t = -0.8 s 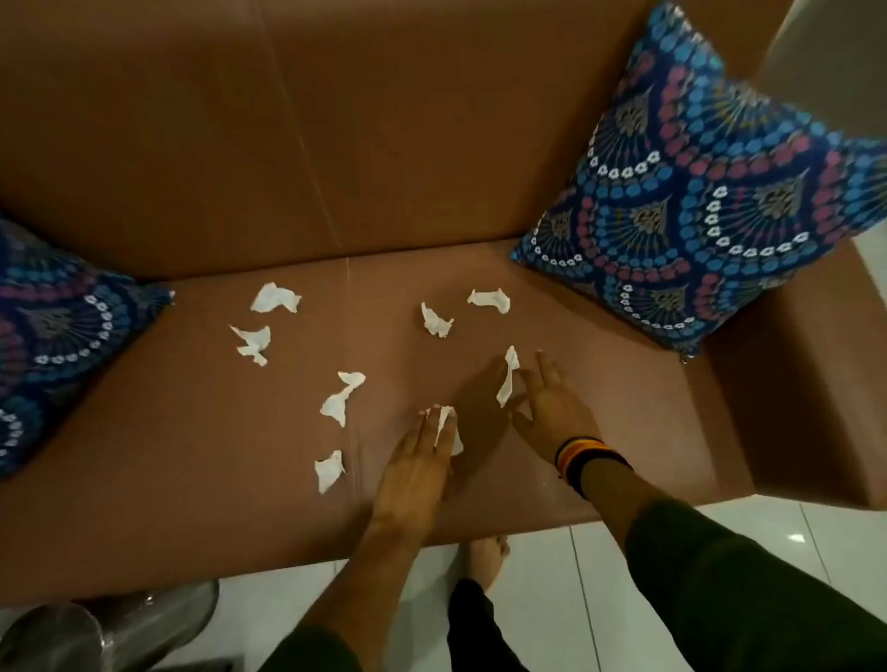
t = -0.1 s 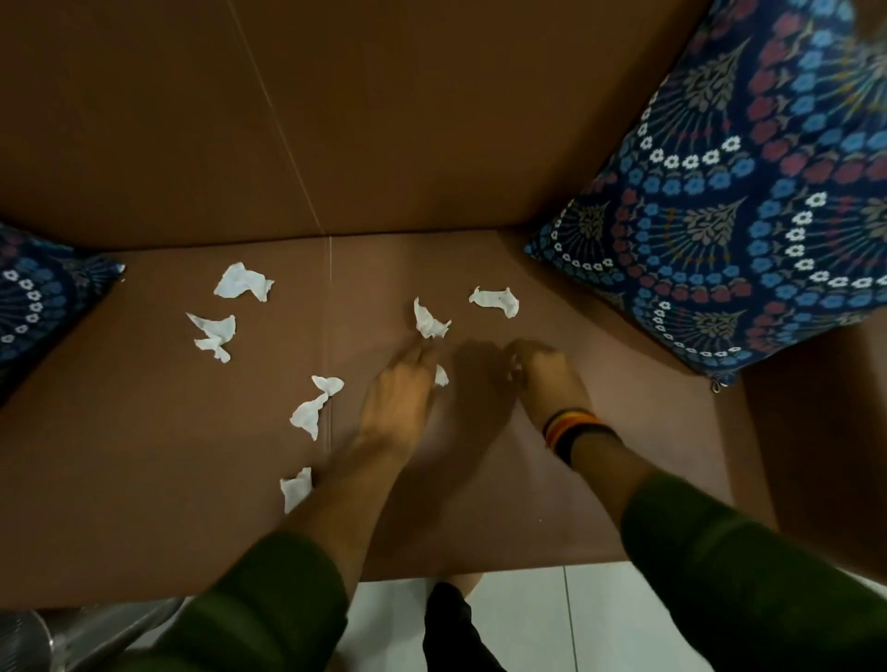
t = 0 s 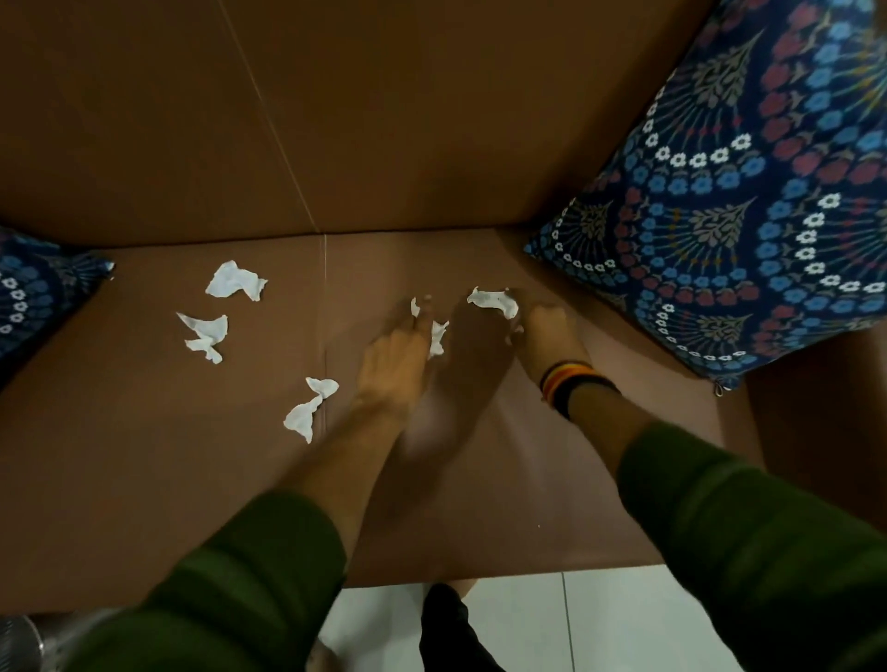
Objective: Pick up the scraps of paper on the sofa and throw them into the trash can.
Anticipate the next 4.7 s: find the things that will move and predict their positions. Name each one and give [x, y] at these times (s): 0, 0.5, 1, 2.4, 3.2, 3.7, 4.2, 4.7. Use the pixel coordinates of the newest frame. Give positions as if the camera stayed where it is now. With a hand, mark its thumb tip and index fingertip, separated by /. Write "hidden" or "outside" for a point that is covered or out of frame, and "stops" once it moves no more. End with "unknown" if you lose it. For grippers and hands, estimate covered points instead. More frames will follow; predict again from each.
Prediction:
white paper scrap: [434, 331] [432, 363] [176, 506] hidden hidden hidden hidden hidden
white paper scrap: [493, 301] [474, 362] hidden hidden hidden hidden hidden hidden
white paper scrap: [308, 410] [308, 410] [308, 410] [308, 410] [322, 387] hidden hidden hidden
white paper scrap: [285, 494] [285, 494] [285, 494] [285, 494] [356, 420] [248, 313] [223, 411] outside
white paper scrap: [205, 335] [205, 335] [205, 335] [205, 335] [205, 335] [205, 335] [150, 406] outside
white paper scrap: [236, 281] [236, 281] [236, 281] [236, 281] [236, 281] [236, 281] [207, 388] outside
left hand: [423, 357]/[425, 294] [412, 374]/[422, 354] [172, 523]/[175, 477] outside [285, 418]/[322, 375] [182, 353]/[161, 307] [134, 422]/[136, 400] outside
right hand: [518, 334]/[512, 299] [498, 367]/[487, 368] [262, 478]/[240, 467] [49, 615]/outside [366, 425]/[353, 405] [246, 301]/[235, 276] [223, 400]/[215, 386] outside

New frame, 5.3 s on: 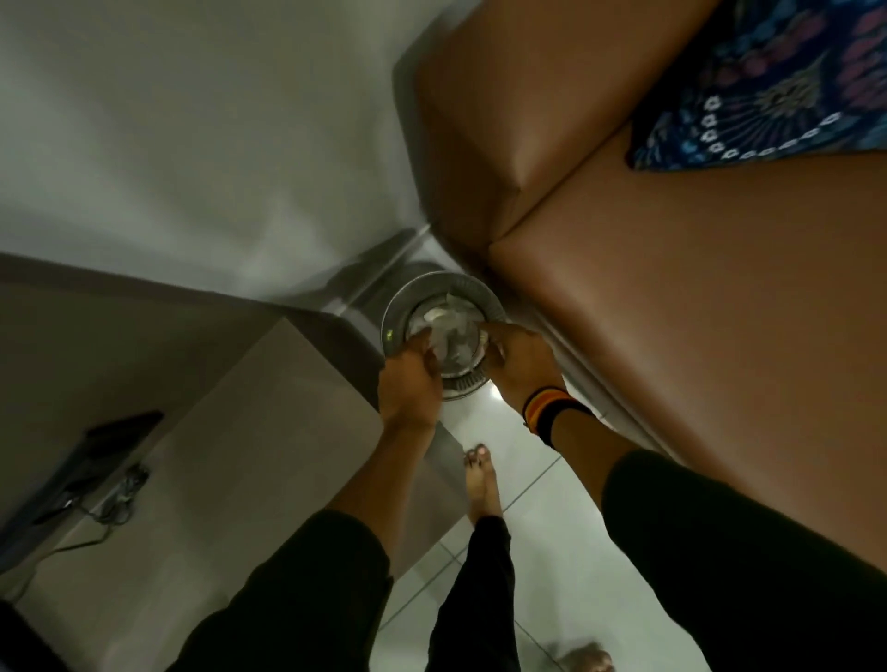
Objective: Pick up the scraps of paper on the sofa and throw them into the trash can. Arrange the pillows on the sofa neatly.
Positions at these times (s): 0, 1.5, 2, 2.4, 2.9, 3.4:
blue patterned pillow: [776, 83] outside outside stops
left hand: [431, 345]/[432, 349] outside outside outside outside outside
right hand: [488, 345]/[479, 325] outside outside outside outside outside

